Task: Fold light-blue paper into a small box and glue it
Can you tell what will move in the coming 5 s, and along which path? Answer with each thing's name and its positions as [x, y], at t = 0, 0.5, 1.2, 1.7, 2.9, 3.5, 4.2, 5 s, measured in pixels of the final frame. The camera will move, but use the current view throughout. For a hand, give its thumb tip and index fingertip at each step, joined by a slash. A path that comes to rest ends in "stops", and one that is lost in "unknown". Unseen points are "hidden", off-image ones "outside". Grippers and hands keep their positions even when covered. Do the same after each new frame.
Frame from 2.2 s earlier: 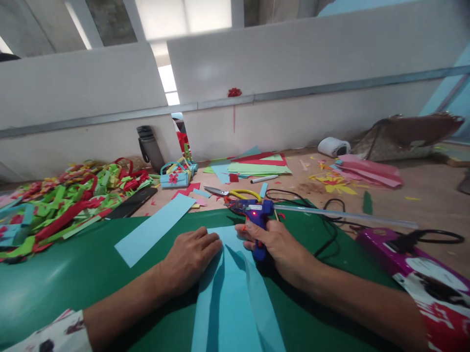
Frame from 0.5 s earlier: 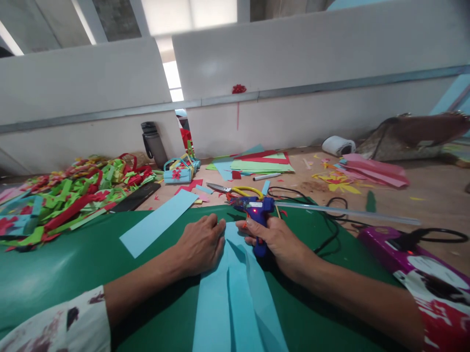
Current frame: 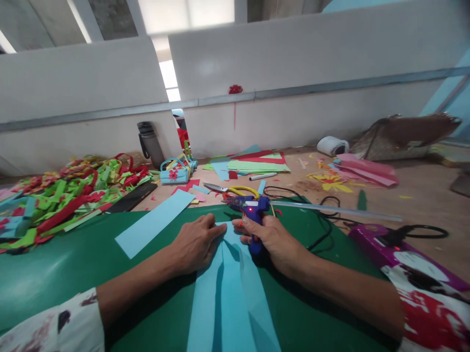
blue hot glue gun: [255, 212] [287, 190] [273, 177] [268, 195] stops
folded light-blue paper sheet: [230, 295] [229, 291] [231, 293] [231, 295] [228, 294] [238, 306] [231, 306] [229, 301]
left hand: [217, 238]/[226, 232] [218, 240]/[229, 225] [217, 241]/[228, 231] [218, 240]/[227, 230] [205, 234]/[212, 232] [213, 249]/[221, 248] [209, 263]/[227, 277] [215, 263]/[226, 259]
right hand: [236, 217]/[236, 220] [274, 192]/[273, 188] [285, 190]/[272, 172] [283, 189]/[265, 188] [234, 244]/[224, 226] [248, 259]/[239, 263] [234, 255]/[233, 259] [235, 244]/[244, 257]

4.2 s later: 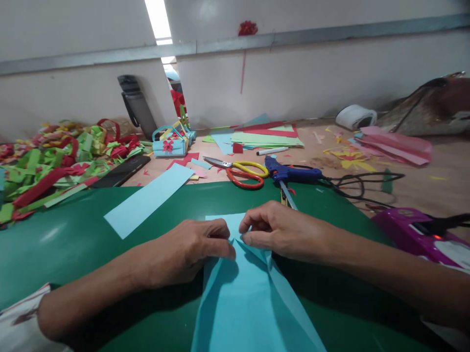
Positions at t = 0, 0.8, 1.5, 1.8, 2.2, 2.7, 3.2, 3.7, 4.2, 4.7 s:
folded light-blue paper sheet: [242, 298] [240, 292] [237, 287] [239, 288] stops
left hand: [215, 248]/[236, 264] [222, 248]/[234, 243] [226, 244]/[238, 240] [218, 233]/[236, 241] [220, 240]/[234, 248] [224, 243]/[234, 243] [223, 245]/[233, 244] [223, 246]/[231, 243] [224, 244]/[230, 242] [221, 238]/[235, 241]
right hand: [246, 241]/[244, 245] [247, 229]/[258, 244] [252, 241]/[247, 241] [253, 242]/[249, 242] [250, 241]/[247, 241] [248, 240]/[250, 241] [247, 237]/[249, 241] [244, 240]/[245, 242] [249, 234]/[242, 240] [243, 232]/[235, 234]

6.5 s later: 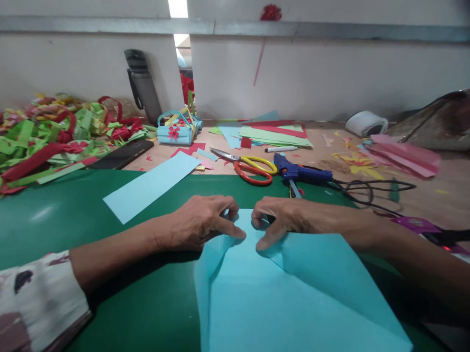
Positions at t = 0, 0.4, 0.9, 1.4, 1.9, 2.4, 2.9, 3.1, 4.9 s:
folded light-blue paper sheet: [253, 291] [253, 290] [254, 289] [252, 291] [250, 292] [249, 292] [244, 293] [244, 292] [242, 296]
left hand: [230, 237]/[243, 239] [217, 226]/[252, 242] [220, 223]/[244, 235] [222, 229]/[235, 232] [227, 237]/[230, 237] [223, 243]/[247, 220] [220, 252]/[228, 249] [223, 251]/[231, 248] unknown
right hand: [276, 251]/[268, 259] [288, 243]/[262, 253] [289, 238]/[260, 248] unknown

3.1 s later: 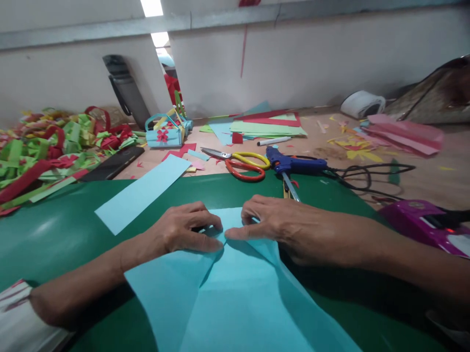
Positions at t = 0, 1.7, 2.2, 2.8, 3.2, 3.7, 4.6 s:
folded light-blue paper sheet: [236, 293] [236, 297] [236, 299] [240, 297] [240, 299] [246, 294] [243, 295]
right hand: [277, 238]/[230, 244] [226, 243]/[228, 237] [221, 250]/[223, 233] [236, 231]/[233, 238] [227, 242]/[228, 242] [239, 244]/[221, 256] [222, 250]/[218, 260]

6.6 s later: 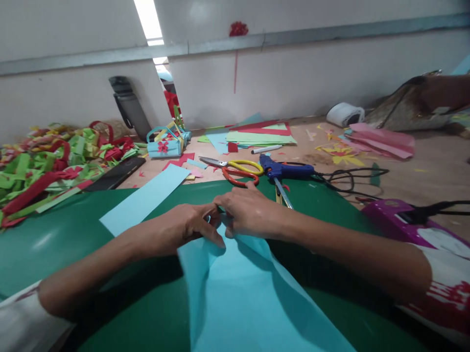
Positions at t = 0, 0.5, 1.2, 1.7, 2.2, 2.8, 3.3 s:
folded light-blue paper sheet: [239, 290] [243, 290] [235, 284] [237, 286] [242, 282] [230, 261] [241, 270]
left hand: [214, 252]/[225, 253] [217, 248]/[228, 238] [219, 231]/[237, 239] [220, 228]/[237, 240] [220, 234]/[238, 240] [201, 175]/[201, 188] [248, 226]/[238, 196]
right hand: [231, 234]/[223, 223] [234, 232]/[223, 223] [286, 235]/[254, 251] [270, 242]/[259, 257] [276, 241]/[263, 259] [270, 234]/[265, 244] [265, 221]/[263, 234]

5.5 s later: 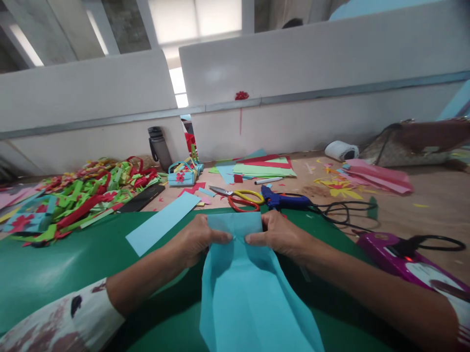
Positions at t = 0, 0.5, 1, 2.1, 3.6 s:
folded light-blue paper sheet: [246, 288] [245, 292] [244, 293] [238, 292] [236, 291]
right hand: [248, 244]/[243, 240] [249, 245]/[257, 246] [251, 245]/[257, 246] [254, 247]/[238, 245] [252, 244]/[240, 243]

